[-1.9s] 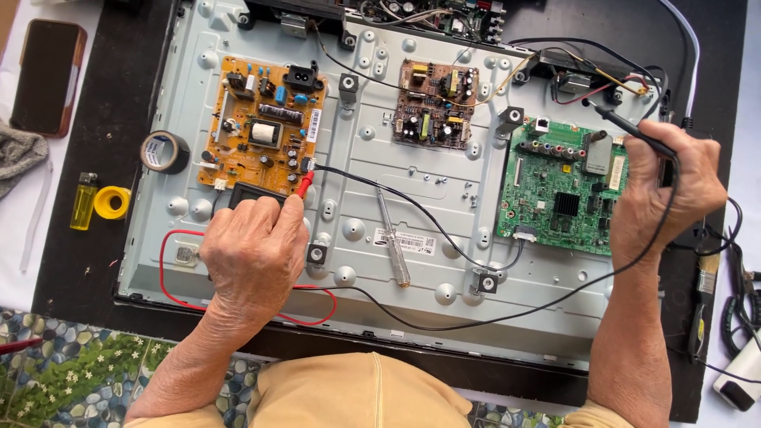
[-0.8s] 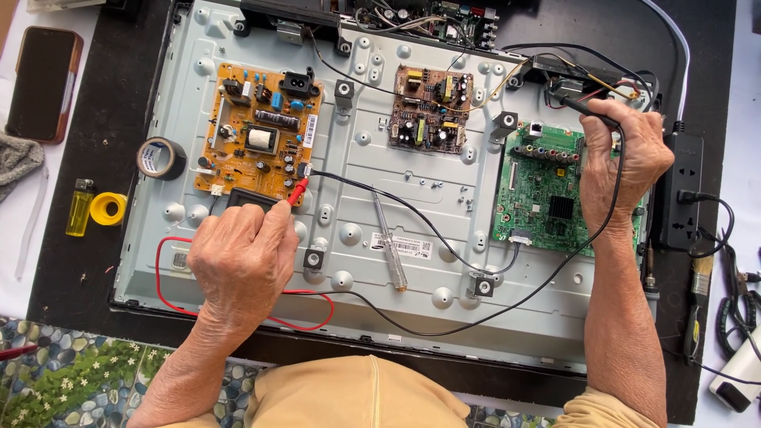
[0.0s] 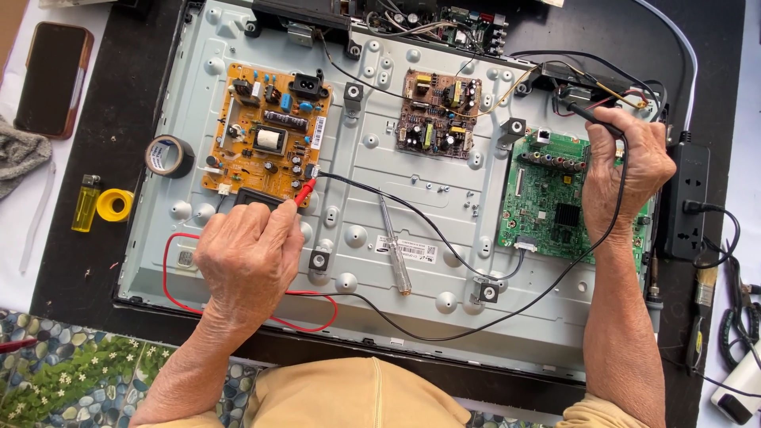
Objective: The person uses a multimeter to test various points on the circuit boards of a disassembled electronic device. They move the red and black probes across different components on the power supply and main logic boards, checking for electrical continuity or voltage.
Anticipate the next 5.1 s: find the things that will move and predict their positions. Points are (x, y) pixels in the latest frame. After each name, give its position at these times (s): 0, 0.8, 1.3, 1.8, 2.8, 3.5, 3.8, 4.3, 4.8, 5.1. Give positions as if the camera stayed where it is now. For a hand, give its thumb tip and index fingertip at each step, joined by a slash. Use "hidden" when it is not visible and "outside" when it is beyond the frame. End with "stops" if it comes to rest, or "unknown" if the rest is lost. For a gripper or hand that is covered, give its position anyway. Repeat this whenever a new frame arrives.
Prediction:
left hand: (287, 205)/(289, 212) (286, 205)/(288, 211) (284, 208)/(289, 212) (280, 216)/(291, 215) (285, 226)/(290, 225) (288, 223)/(288, 227) (287, 219)/(282, 230) (286, 223)/(291, 229) (286, 225)/(295, 231) (286, 228)/(296, 236)

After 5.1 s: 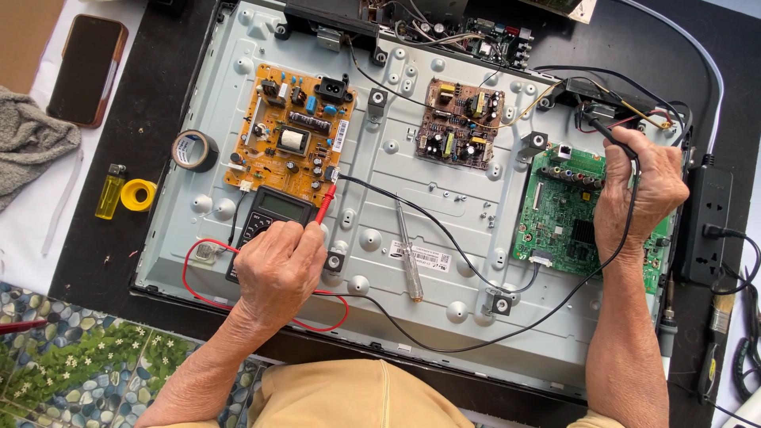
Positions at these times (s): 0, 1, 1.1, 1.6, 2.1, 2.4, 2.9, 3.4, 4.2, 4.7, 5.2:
red multimeter probe: (325, 204) (329, 204) (329, 203) (335, 209) (339, 203) (337, 199) (363, 154) (442, 119) (428, 110) (421, 109) (421, 115)
black multimeter probe: (605, 132) (605, 133) (606, 134) (605, 132) (603, 134) (606, 133) (605, 135) (628, 134) (482, 128) (468, 128) (468, 129)
left hand: (306, 227)/(315, 236) (322, 227)/(316, 236) (319, 229)/(317, 235) (309, 235)/(319, 234) (341, 228)/(319, 228) (312, 212)/(311, 218) (353, 151)/(361, 143) (419, 121)/(416, 111) (385, 122)/(406, 107) (393, 123)/(403, 103) (401, 127)/(404, 112)
right hand: (614, 141)/(616, 129) (611, 140)/(616, 130) (610, 140)/(616, 131) (610, 140)/(615, 131) (610, 141)/(615, 132) (613, 141)/(618, 131) (613, 142)/(617, 131) (637, 150)/(639, 139) (491, 139)/(493, 131) (481, 146)/(478, 136) (479, 148)/(477, 134)

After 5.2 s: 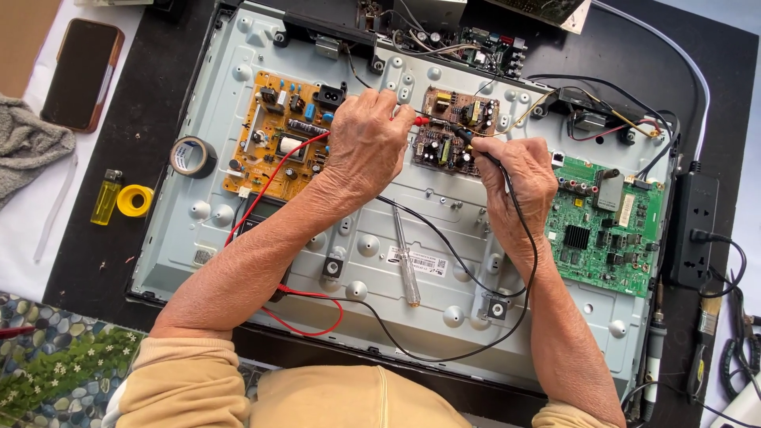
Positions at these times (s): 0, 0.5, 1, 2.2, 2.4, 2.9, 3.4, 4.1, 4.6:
black multimeter probe: (465, 136) (465, 136) (465, 135) (467, 136) (465, 137) (505, 132) (499, 133) (474, 174) (456, 170)
right hand: (475, 154)/(473, 140) (475, 152)/(472, 140) (477, 152)/(475, 139) (478, 152)/(476, 142) (479, 152)/(476, 142) (513, 141)/(512, 135) (511, 142)/(509, 137) (489, 169)/(481, 171) (469, 171)/(465, 167)

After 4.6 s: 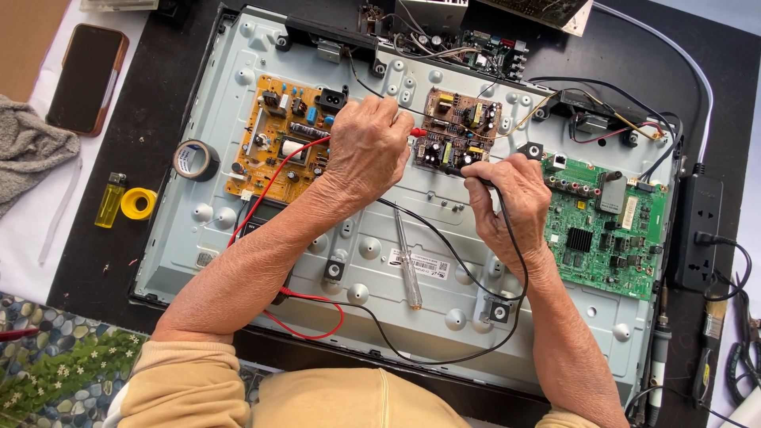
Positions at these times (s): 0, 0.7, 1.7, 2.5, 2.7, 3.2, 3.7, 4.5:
red multimeter probe: (416, 132) (428, 141) (430, 148) stops
black multimeter probe: (457, 172) (490, 165) (482, 166) (478, 165) stops
left hand: (402, 139)/(402, 128) (412, 142)/(412, 136) (413, 147)/(413, 143) stops
right hand: (470, 173)/(465, 169) (500, 164)/(495, 162) (491, 171)/(487, 163) stops

